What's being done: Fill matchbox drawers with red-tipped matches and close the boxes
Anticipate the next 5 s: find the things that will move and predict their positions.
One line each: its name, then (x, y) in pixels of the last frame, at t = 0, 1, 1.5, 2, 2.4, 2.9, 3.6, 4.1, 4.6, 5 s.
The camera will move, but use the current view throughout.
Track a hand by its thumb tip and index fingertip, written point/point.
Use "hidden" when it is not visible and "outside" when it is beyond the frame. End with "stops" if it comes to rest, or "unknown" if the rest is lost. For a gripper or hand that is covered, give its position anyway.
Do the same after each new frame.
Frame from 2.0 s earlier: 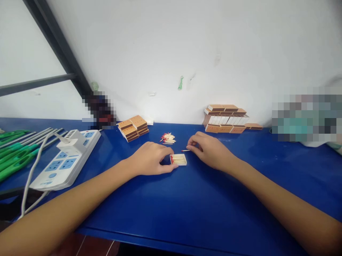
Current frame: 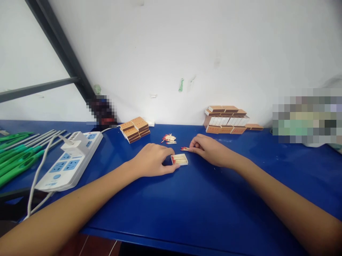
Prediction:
small bunch of red-tipped matches: (185, 149) (186, 148) (179, 160) (179, 160) hidden hidden hidden hidden hidden hidden
right hand: (188, 147)/(192, 150) (190, 148)/(193, 151) (184, 157)/(185, 160) (184, 158)/(187, 162) (182, 160)/(187, 161) (181, 161)/(184, 162) (182, 161)/(185, 164) (185, 159)/(189, 162) (183, 159)/(185, 161) (184, 158)/(183, 162)

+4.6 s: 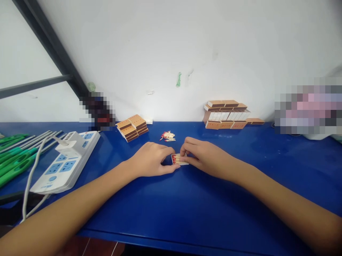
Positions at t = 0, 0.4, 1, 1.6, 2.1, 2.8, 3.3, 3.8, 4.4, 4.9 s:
white matchbox drawer with matches: (180, 159) (180, 160) (180, 160) (180, 159) (180, 159) (181, 160) (181, 159) (181, 158) (174, 139) hidden
brown matchbox sleeve: (254, 120) (254, 120) (254, 120) (254, 120) (254, 120) (254, 120) (254, 121) (228, 125) (188, 132) (175, 140)
left hand: (179, 166)/(170, 160) (179, 166)/(168, 161) (179, 166)/(169, 161) (179, 166)/(169, 161) (179, 166)/(169, 161) (178, 166)/(171, 161) (179, 165)/(174, 158) (179, 165)/(174, 157) (174, 146)/(168, 137) (178, 152)/(171, 138)
right hand: (182, 157)/(184, 159) (183, 156)/(183, 160) (181, 159)/(183, 161) (180, 159)/(184, 159) (180, 160)/(185, 161) (279, 96)/(264, 103) (253, 123)/(254, 129) unknown

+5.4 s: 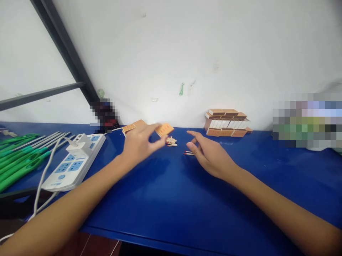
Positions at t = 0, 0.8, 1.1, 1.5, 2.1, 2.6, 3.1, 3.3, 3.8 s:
brown matchbox sleeve: (165, 130) (130, 131) hidden hidden hidden (131, 131) stops
white matchbox drawer: (153, 127) (153, 127) hidden hidden hidden (174, 161) stops
left hand: (165, 136)/(160, 127) (134, 133)/(131, 129) (156, 128)/(154, 127) (158, 129)/(157, 125) (172, 122)/(176, 119) (184, 166)/(184, 152) (172, 169)/(168, 161) stops
right hand: (188, 145)/(186, 134) (190, 142)/(192, 147) (190, 144)/(191, 147) (193, 142)/(192, 144) (195, 141)/(194, 144) (192, 143)/(192, 146) (164, 136)/(174, 140) (175, 135)/(168, 135) (173, 141)/(173, 142)

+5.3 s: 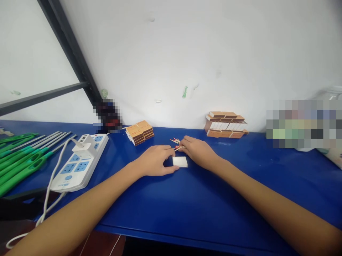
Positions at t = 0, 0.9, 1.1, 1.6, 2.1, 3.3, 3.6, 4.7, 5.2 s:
small bunch of red-tipped matches: (179, 148) (187, 156) (183, 161) (183, 161) (184, 160) (185, 164) stops
left hand: (178, 168)/(172, 161) (182, 167)/(175, 161) (184, 168)/(175, 162) (183, 168)/(174, 163) (183, 168)/(175, 163) (184, 170)/(178, 163) stops
right hand: (179, 149)/(182, 149) (188, 155)/(189, 157) (185, 161)/(184, 161) (191, 160)/(190, 162) (191, 160)/(193, 162) (191, 162)/(191, 165) (192, 162)/(191, 163) (188, 163)/(190, 166) (190, 160)/(191, 163)

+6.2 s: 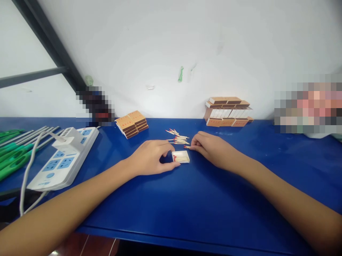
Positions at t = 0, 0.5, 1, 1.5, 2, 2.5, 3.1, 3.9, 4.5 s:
small bunch of red-tipped matches: (189, 147) (190, 150) (190, 151) (179, 156) (180, 156) hidden hidden hidden hidden
small bunch of red-tipped matches: (181, 142) (181, 142) (181, 142) (181, 142) (181, 142) (180, 144) (185, 146) (188, 145) (198, 136)
right hand: (191, 146)/(194, 148) (192, 149)/(196, 152) (193, 149)/(196, 153) (183, 154)/(186, 158) (186, 152)/(184, 155) (183, 143)/(186, 145) (187, 146)/(192, 149) (190, 144)/(194, 147) (202, 135)/(204, 137)

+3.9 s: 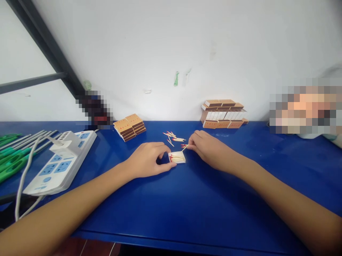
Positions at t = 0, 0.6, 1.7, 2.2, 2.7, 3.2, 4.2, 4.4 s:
small bunch of red-tipped matches: (185, 146) (195, 138) (178, 157) (179, 157) (179, 158) stops
right hand: (187, 145)/(191, 148) (199, 136)/(201, 139) (179, 158)/(183, 159) (188, 158)/(192, 158) (188, 157)/(193, 161) (187, 159)/(194, 163) (186, 159)/(188, 162) (187, 161)/(189, 165)

